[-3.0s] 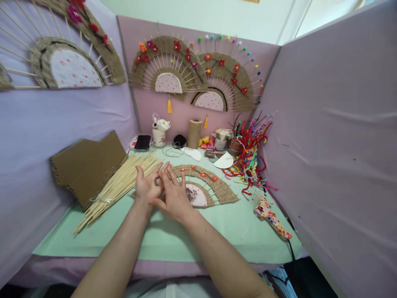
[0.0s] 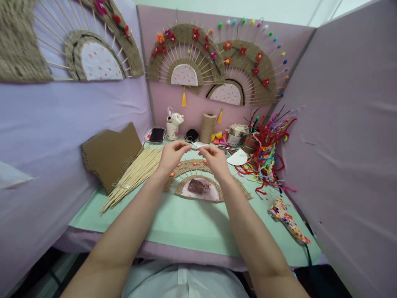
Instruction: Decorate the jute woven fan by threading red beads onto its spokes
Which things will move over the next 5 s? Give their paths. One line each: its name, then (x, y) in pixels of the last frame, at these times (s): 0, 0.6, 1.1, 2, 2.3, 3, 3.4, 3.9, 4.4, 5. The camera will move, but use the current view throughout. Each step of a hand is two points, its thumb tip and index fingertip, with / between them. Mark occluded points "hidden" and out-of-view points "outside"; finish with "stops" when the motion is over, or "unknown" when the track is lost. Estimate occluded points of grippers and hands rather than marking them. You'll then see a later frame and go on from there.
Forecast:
thin rolled brown clay strip: (195, 149) (191, 156) (187, 161) (188, 163) (188, 163) (189, 161) stops
left hand: (191, 146)/(190, 148) (187, 157)/(190, 153) (183, 163)/(186, 163) (183, 162)/(186, 164) (181, 164)/(185, 167) (181, 163)/(185, 164) (187, 167)/(192, 167) (188, 166)/(190, 164) (189, 167)/(195, 166) (191, 165)/(190, 167)
right hand: (200, 149)/(198, 151) (196, 157)/(194, 156) (190, 161)/(190, 161) (193, 165)/(192, 166) (194, 165)/(191, 167) (201, 162)/(196, 162) (198, 164)/(194, 166) (200, 163)/(195, 165) (199, 165)/(193, 161) (201, 163)/(196, 162)

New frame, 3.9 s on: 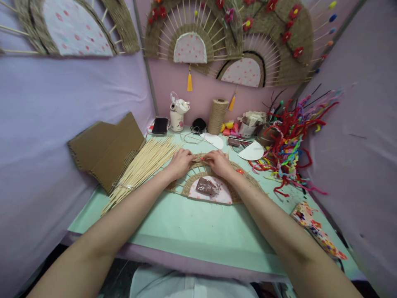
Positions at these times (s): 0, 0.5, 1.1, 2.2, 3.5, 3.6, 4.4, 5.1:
brown clay in clear plastic wrapper: (207, 187) (207, 187) (207, 187) (207, 187) (210, 169) (211, 169) (213, 172) (216, 179)
left hand: (195, 162)/(198, 159) (196, 163)/(203, 161) (198, 160)/(198, 162) (196, 161)/(199, 163) (211, 175)/(213, 159) (211, 174)/(212, 159) (212, 176)/(214, 163) (214, 180)/(218, 171)
right hand: (209, 158)/(203, 160) (208, 161)/(200, 156) (210, 158)/(204, 157) (231, 146)/(226, 143) (226, 167)/(221, 168) (225, 167)/(221, 168) (221, 174)/(217, 173) (218, 180)/(214, 180)

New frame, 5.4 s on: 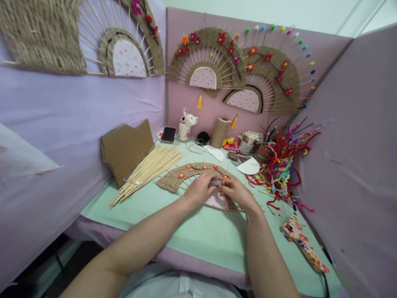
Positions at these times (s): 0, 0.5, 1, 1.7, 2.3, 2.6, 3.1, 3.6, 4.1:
brown clay in clear plastic wrapper: (216, 183) (211, 185) (206, 193) stops
left hand: (213, 186)/(217, 178) (212, 193)/(214, 186) (216, 172)/(217, 176) (204, 166)/(203, 164) (212, 165)/(215, 156) (185, 153)/(194, 148) (196, 160)/(209, 157) (192, 159)/(212, 158) (185, 158)/(203, 156)
right hand: (217, 187)/(217, 189) (233, 176)/(232, 177) (216, 178)/(212, 176) (226, 172)/(222, 171) (206, 171)/(211, 156) (190, 190)/(198, 165) (198, 186)/(211, 162) (196, 187)/(211, 162) (193, 190)/(205, 164)

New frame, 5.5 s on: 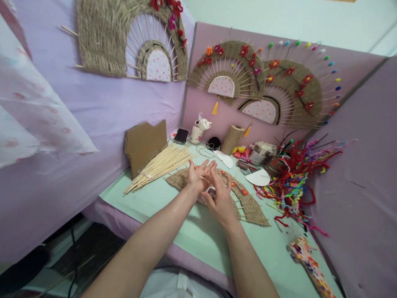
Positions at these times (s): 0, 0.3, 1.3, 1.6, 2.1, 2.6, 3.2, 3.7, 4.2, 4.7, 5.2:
thin rolled brown clay strip: (203, 177) (203, 178) (207, 184) (225, 177) (202, 164) (192, 167) (193, 168) (193, 169) stops
left hand: (191, 159)/(209, 158) (189, 158)/(207, 156) (190, 155)/(207, 155) (193, 151)/(201, 152) (190, 156)/(191, 155) (188, 170)/(192, 171) (191, 173)/(193, 175) stops
right hand: (202, 190)/(209, 171) (201, 191)/(209, 170) (209, 184)/(207, 173) (227, 176)/(230, 168) (207, 165)/(205, 160) (197, 168)/(192, 165) (198, 170)/(193, 167) (199, 172)/(194, 170) (203, 170)/(201, 170) (201, 169)/(200, 171) (206, 168)/(200, 168)

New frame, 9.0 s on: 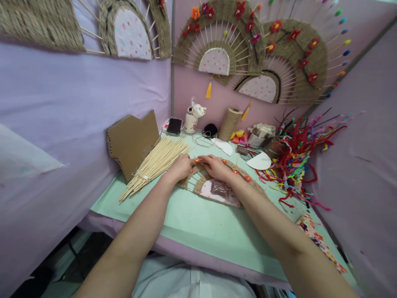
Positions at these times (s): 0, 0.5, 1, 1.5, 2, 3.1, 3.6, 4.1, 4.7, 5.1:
left hand: (191, 166)/(196, 165) (191, 166)/(195, 166) (189, 165)/(194, 166) (184, 163)/(189, 165) (184, 162)/(189, 163) (205, 165)/(208, 166) unknown
right hand: (206, 164)/(198, 157) (206, 163)/(199, 155) (203, 166)/(195, 159) (200, 168)/(190, 160) (202, 164)/(193, 153) (245, 167)/(241, 155) (247, 165)/(244, 155) (257, 164)/(253, 153) (263, 164)/(260, 154) (236, 171)/(231, 163)

